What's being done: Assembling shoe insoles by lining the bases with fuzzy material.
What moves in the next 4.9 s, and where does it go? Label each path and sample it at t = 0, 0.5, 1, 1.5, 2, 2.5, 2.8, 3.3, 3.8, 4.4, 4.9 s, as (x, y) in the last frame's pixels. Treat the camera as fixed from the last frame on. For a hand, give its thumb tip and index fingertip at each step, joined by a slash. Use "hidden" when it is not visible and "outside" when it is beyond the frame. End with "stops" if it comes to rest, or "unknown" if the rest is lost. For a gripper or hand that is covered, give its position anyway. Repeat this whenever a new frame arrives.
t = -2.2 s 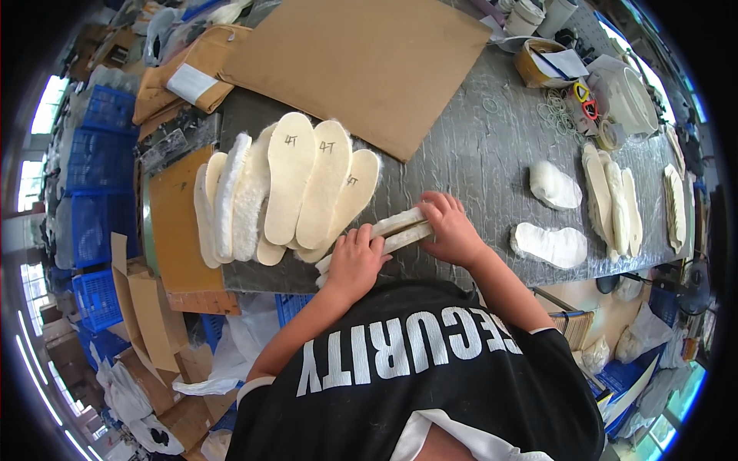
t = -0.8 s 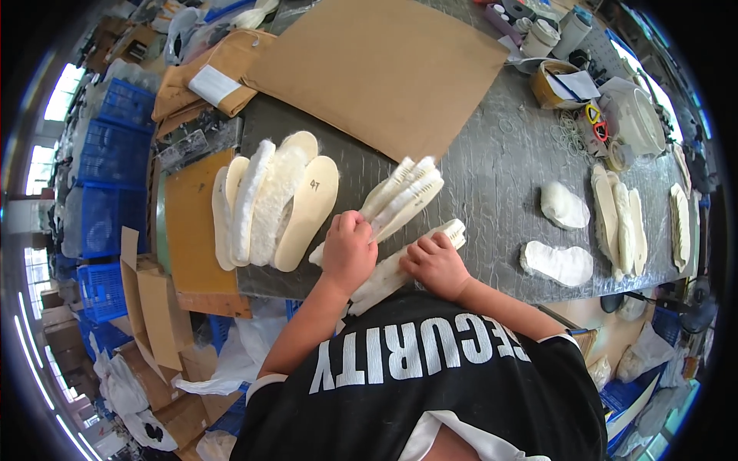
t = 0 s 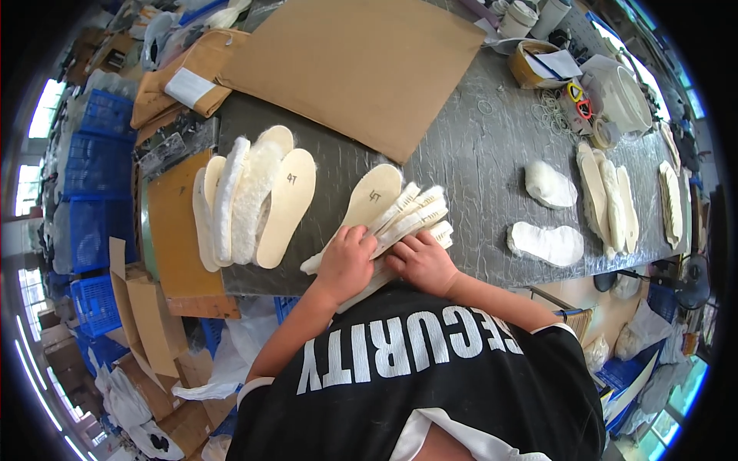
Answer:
large stack of fuzzy insoles: (386, 271) (384, 245) (390, 249) (379, 265) (390, 252) (388, 251) (385, 251) (384, 253) (388, 264) stops
cream insole marked 4T: (367, 205) (367, 205) (367, 205) (369, 207) (334, 187) stops
left hand: (366, 258)/(368, 246) (344, 274)/(340, 252) (358, 265)/(359, 254) (352, 232)/(339, 225) (384, 263)/(368, 221) (389, 269)/(382, 245) (383, 266)/(381, 258) (391, 265)/(388, 260) (373, 249)/(366, 246) (339, 269)/(332, 247) (295, 285)/(325, 254)
right hand: (399, 268)/(396, 262) (425, 268)/(413, 194) (430, 271)/(404, 210) (423, 253)/(400, 227) (427, 256)/(414, 235) (424, 258)/(412, 234) (426, 260)/(405, 223) (423, 261)/(404, 224) (427, 271)/(410, 224) (435, 283)/(427, 228) (440, 278)/(432, 229)

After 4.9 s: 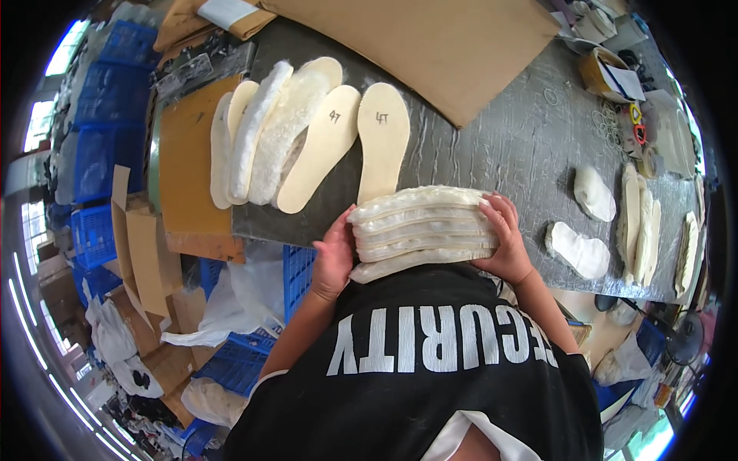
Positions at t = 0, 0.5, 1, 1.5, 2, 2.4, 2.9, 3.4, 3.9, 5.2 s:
large stack of fuzzy insoles: (422, 230) (427, 223) (426, 222) (445, 223) (448, 215) (431, 228) (434, 231) (436, 230) (428, 224) (426, 215)
cream insole marked 4T: (383, 139) (383, 139) (383, 139) (383, 139) (383, 139) (398, 140) (432, 203) (424, 177) hidden hidden
left hand: (315, 238)/(353, 208) (323, 249)/(345, 206) (356, 221)/(356, 188) (415, 234)/(411, 197) (414, 245)/(415, 199) (379, 168)/(367, 152) (403, 210)/(416, 208) (382, 184)/(390, 175) (395, 215)/(400, 210) (398, 209)/(410, 195)
right hand: (470, 259)/(477, 206) (480, 255)/(485, 202) (480, 261)/(482, 207) (479, 253)/(483, 201) (436, 231)/(426, 199) (441, 241)/(433, 219) (434, 245)/(422, 224) (436, 237)/(416, 211) (436, 232)/(423, 205) (440, 227)/(423, 196)

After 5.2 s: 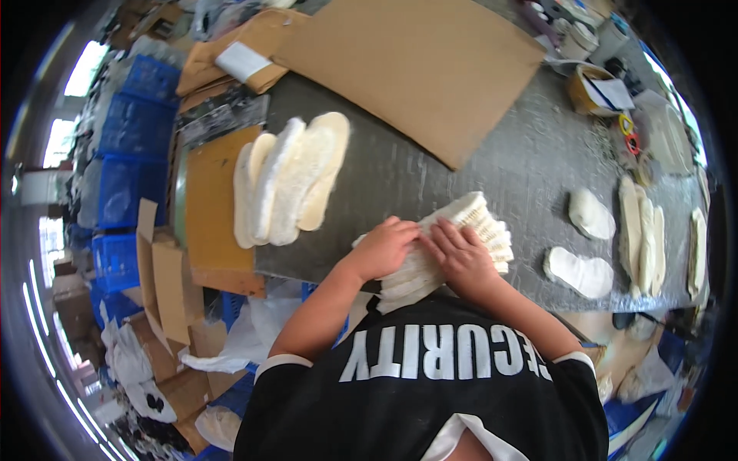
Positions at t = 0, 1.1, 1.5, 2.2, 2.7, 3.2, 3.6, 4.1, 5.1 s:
large stack of fuzzy insoles: (429, 251) (437, 245) (429, 246) (434, 246) (435, 243) (433, 243) (430, 240) stops
cream insole marked 4T: hidden (322, 166) (325, 159) (409, 191) hidden hidden hidden hidden hidden
cream insole marked 4T: hidden hidden hidden (346, 165) (346, 165) (422, 179) (423, 196) hidden hidden
left hand: (404, 247)/(414, 235) (395, 236)/(403, 227) (334, 196)/(327, 181) (378, 217)/(367, 196) (385, 233)/(398, 225) (374, 205)/(379, 192) (402, 235)/(396, 208) (402, 214)/(403, 199) (412, 246)/(415, 225)
right hand: (442, 262)/(425, 235) (436, 263)/(422, 240) (437, 258)/(429, 243) (434, 261)/(428, 245) (433, 262)/(423, 242) (434, 260)/(426, 244) (429, 267)/(419, 244) (435, 273)/(422, 246) (444, 273)/(435, 247)

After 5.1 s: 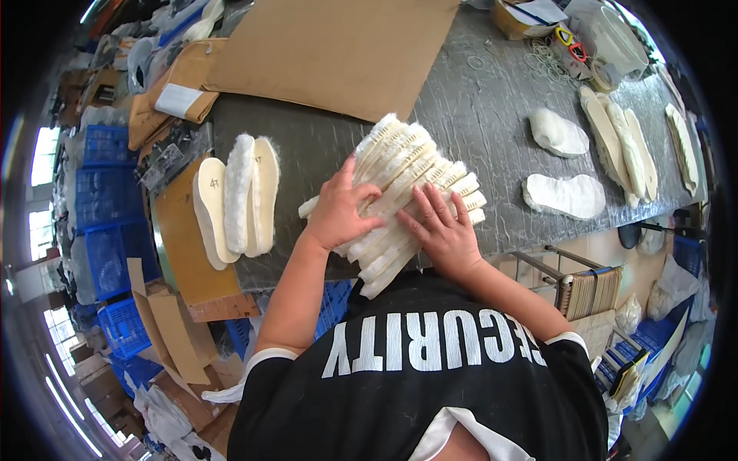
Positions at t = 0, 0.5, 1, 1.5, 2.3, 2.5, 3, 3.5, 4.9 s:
large stack of fuzzy insoles: (394, 202) (394, 201) (413, 212) (437, 203) (444, 204) (440, 207) (441, 219) (452, 232) (435, 240)
left hand: (380, 219)/(376, 197) (387, 232)/(377, 194) (397, 220)/(386, 167) (439, 150)/(443, 133) (411, 180)/(411, 177) (411, 186)/(407, 182) (371, 207)/(363, 215) (360, 285)/(361, 299) (446, 348)/(445, 335)
right hand: (421, 237)/(403, 212) (426, 235)/(410, 205) (409, 220)/(390, 187) (438, 210)/(432, 173) (427, 214)/(421, 188) (428, 215)/(420, 191) (446, 237)/(427, 211) (468, 253)/(422, 239) (462, 247)/(418, 216)

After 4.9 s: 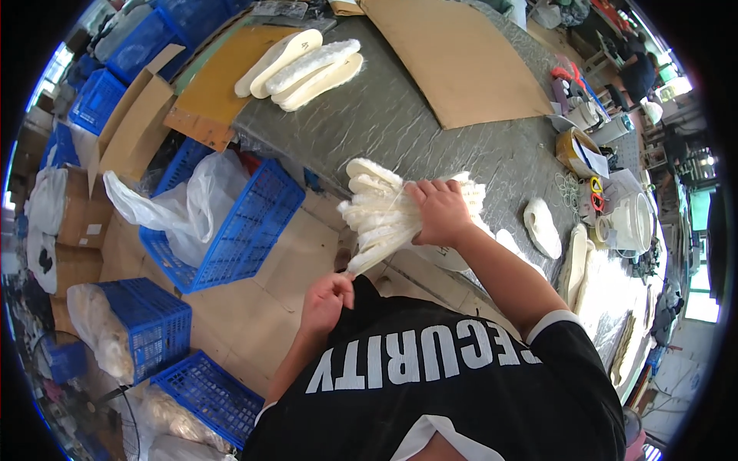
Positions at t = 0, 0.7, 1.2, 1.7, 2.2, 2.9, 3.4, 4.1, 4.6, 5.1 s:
large stack of fuzzy insoles: (404, 213) (406, 201) (402, 211) (402, 211) (481, 151) (515, 146) stops
cream insole marked 4T: (268, 62) (268, 62) (268, 62) (268, 62) (268, 62) (273, 57) (296, 75) (364, 92) stops
cream insole marked 4T: (284, 63) (284, 63) (284, 63) (284, 63) (284, 63) (293, 61) (307, 81) (339, 97) stops
white fleece insole marked 4T: (311, 66) (311, 66) (311, 66) (311, 66) (311, 66) (311, 66) (316, 77) (385, 109) stops
fluffy white insole: hidden hidden hidden hidden hidden hidden (347, 100) (401, 167) (403, 184) (411, 198)
small stack of cream insoles: (322, 82) (322, 82) (322, 82) (322, 82) (322, 82) (322, 82) (350, 94) (416, 123) (422, 134) (417, 151)
left hand: (346, 299)/(350, 293) (362, 240)/(374, 237) (379, 222)/(373, 213) (368, 247)/(363, 222) (466, 172)/(463, 140) (275, 74)/(259, 70) (305, 107)/(307, 94) (380, 156)/(378, 137) (377, 174)/(392, 161) (386, 187)/(392, 165)
right hand: (417, 239)/(407, 186) (411, 213)/(444, 170) (422, 211)/(437, 192) (417, 225)/(433, 204) (495, 177)/(510, 161) (375, 147)/(382, 140) (339, 106)/(360, 109) (392, 184)/(385, 163) (397, 193)/(396, 200) (406, 186)/(404, 187)

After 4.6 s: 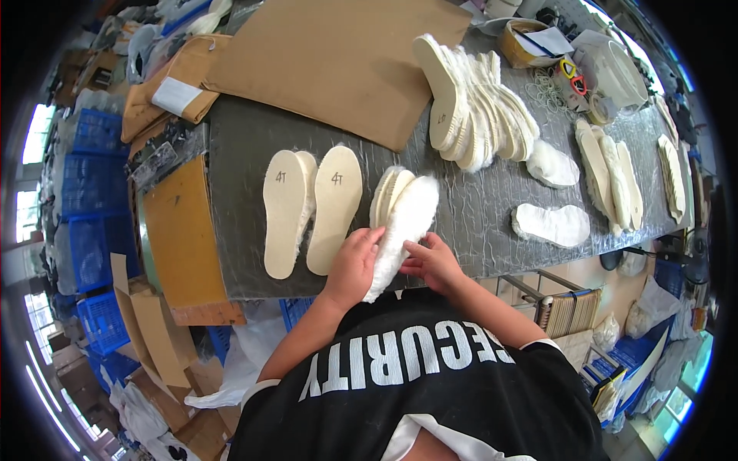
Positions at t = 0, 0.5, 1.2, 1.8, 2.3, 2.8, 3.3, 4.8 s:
cream insole marked 4T: (284, 213) (284, 213) (284, 213) (284, 213) (284, 213) (282, 201) (272, 204) (377, 229)
white fleece insole marked 4T: (334, 207) (334, 207) (334, 207) (334, 207) (362, 205) (372, 244) (376, 239) hidden
fluffy white insole: (404, 234) (420, 242) (433, 238) (423, 236) (420, 251) (415, 251) stops
small stack of cream insoles: (389, 202) (397, 215) (394, 225) (407, 228) (399, 246) stops
left hand: (378, 253)/(379, 228) (392, 250)/(381, 223) (380, 250)/(380, 230) (398, 260)/(401, 244) (349, 245)/(342, 233) (299, 239)/(281, 222) (293, 233)/(247, 220) (383, 246)/(368, 225)
right hand: (405, 244)/(407, 241) (410, 241)/(405, 231) (437, 262)/(424, 241) (424, 249)/(423, 225) (398, 255)/(392, 243) (392, 260)/(374, 237) (396, 269)/(374, 250) (408, 269)/(393, 252)

